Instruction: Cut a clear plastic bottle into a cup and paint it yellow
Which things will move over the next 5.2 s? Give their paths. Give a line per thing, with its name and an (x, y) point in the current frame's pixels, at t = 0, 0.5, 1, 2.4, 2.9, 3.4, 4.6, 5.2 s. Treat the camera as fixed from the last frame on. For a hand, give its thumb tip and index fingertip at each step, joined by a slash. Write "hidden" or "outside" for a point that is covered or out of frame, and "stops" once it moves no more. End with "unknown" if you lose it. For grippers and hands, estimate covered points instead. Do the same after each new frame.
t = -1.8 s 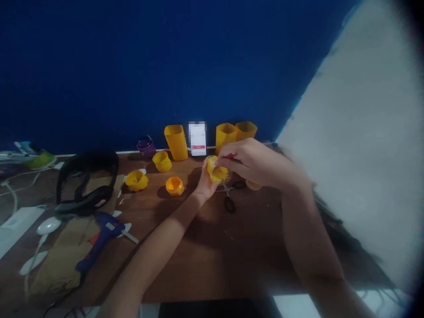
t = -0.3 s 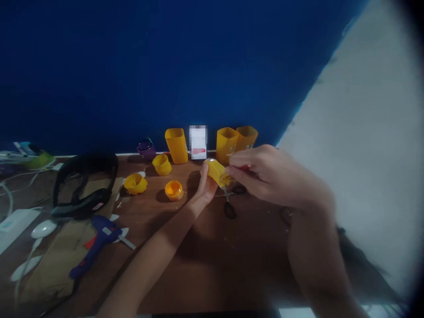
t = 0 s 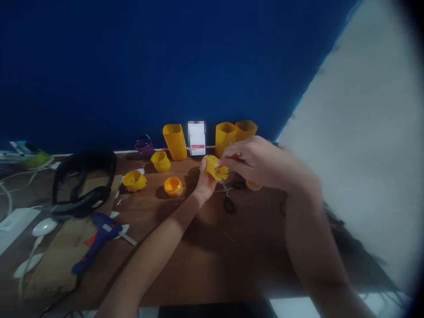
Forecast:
red paintbrush: (235, 158) (258, 157) (260, 161) (246, 158) (255, 163) (248, 160) (256, 165) (254, 160)
right hand: (224, 160)/(236, 172) (243, 158)/(269, 172) (243, 163)/(268, 180) (234, 161)/(242, 172) (246, 162)/(269, 175) (239, 164)/(246, 175) (245, 165)/(264, 179) (244, 159)/(267, 171)

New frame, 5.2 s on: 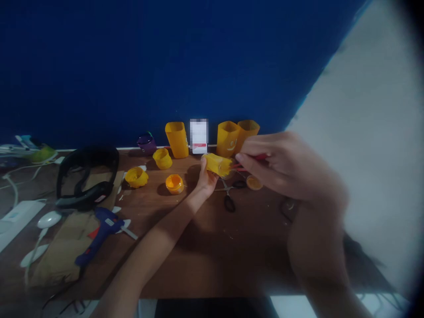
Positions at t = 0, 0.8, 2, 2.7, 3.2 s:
red paintbrush: (252, 161) hidden (265, 151) (258, 152) (247, 155)

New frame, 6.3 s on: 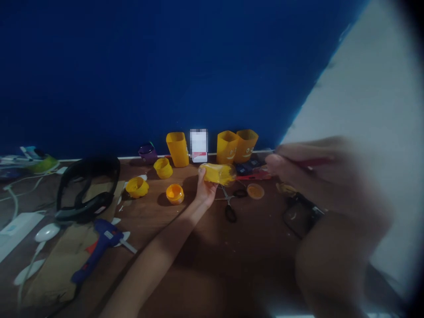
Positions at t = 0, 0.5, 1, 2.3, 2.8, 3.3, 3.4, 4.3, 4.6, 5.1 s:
red paintbrush: hidden hidden (271, 168) hidden (279, 163) (269, 156) (271, 156) (258, 161) (272, 156) (272, 158)

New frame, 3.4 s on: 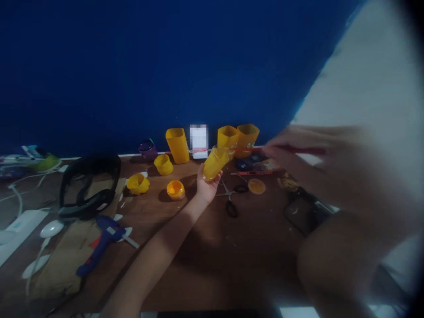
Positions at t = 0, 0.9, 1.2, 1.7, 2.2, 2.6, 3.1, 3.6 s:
red paintbrush: (272, 148) (259, 153) (273, 147) (273, 150) (273, 148) (275, 147) (277, 150) (280, 153)
right hand: (269, 151)/(268, 159) (257, 154)/(256, 163) (267, 146)/(266, 158) (270, 151)/(271, 160) (273, 148)/(273, 160) (276, 145)/(277, 157) unknown

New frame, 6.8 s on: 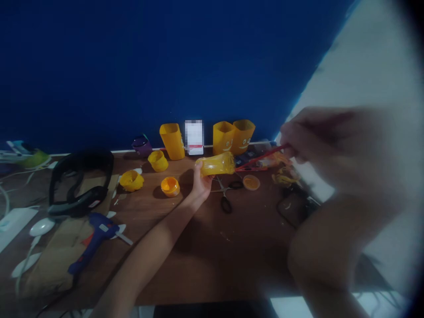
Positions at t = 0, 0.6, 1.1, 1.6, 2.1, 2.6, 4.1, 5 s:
red paintbrush: (282, 148) (277, 130) (264, 136) (269, 135) (272, 135) hidden (287, 129) (290, 131)
left hand: (200, 161)/(204, 160) (205, 160)/(213, 163) (205, 161)/(212, 162) (205, 160)/(212, 162) (205, 161)/(212, 163) (205, 161)/(212, 163) (204, 162)/(207, 159) (204, 162)/(206, 160)
right hand: (284, 129)/(287, 149) (300, 104)/(298, 116) (285, 115)/(289, 122) (290, 114)/(295, 122) (293, 114)/(299, 120) unknown

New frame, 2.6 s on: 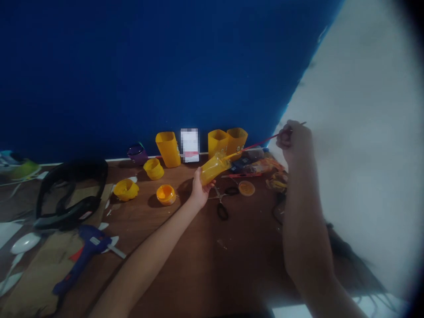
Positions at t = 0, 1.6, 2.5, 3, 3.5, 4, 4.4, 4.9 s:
red paintbrush: hidden (275, 137) (277, 139) (280, 132) (281, 135) (283, 131) (283, 134) (279, 128)

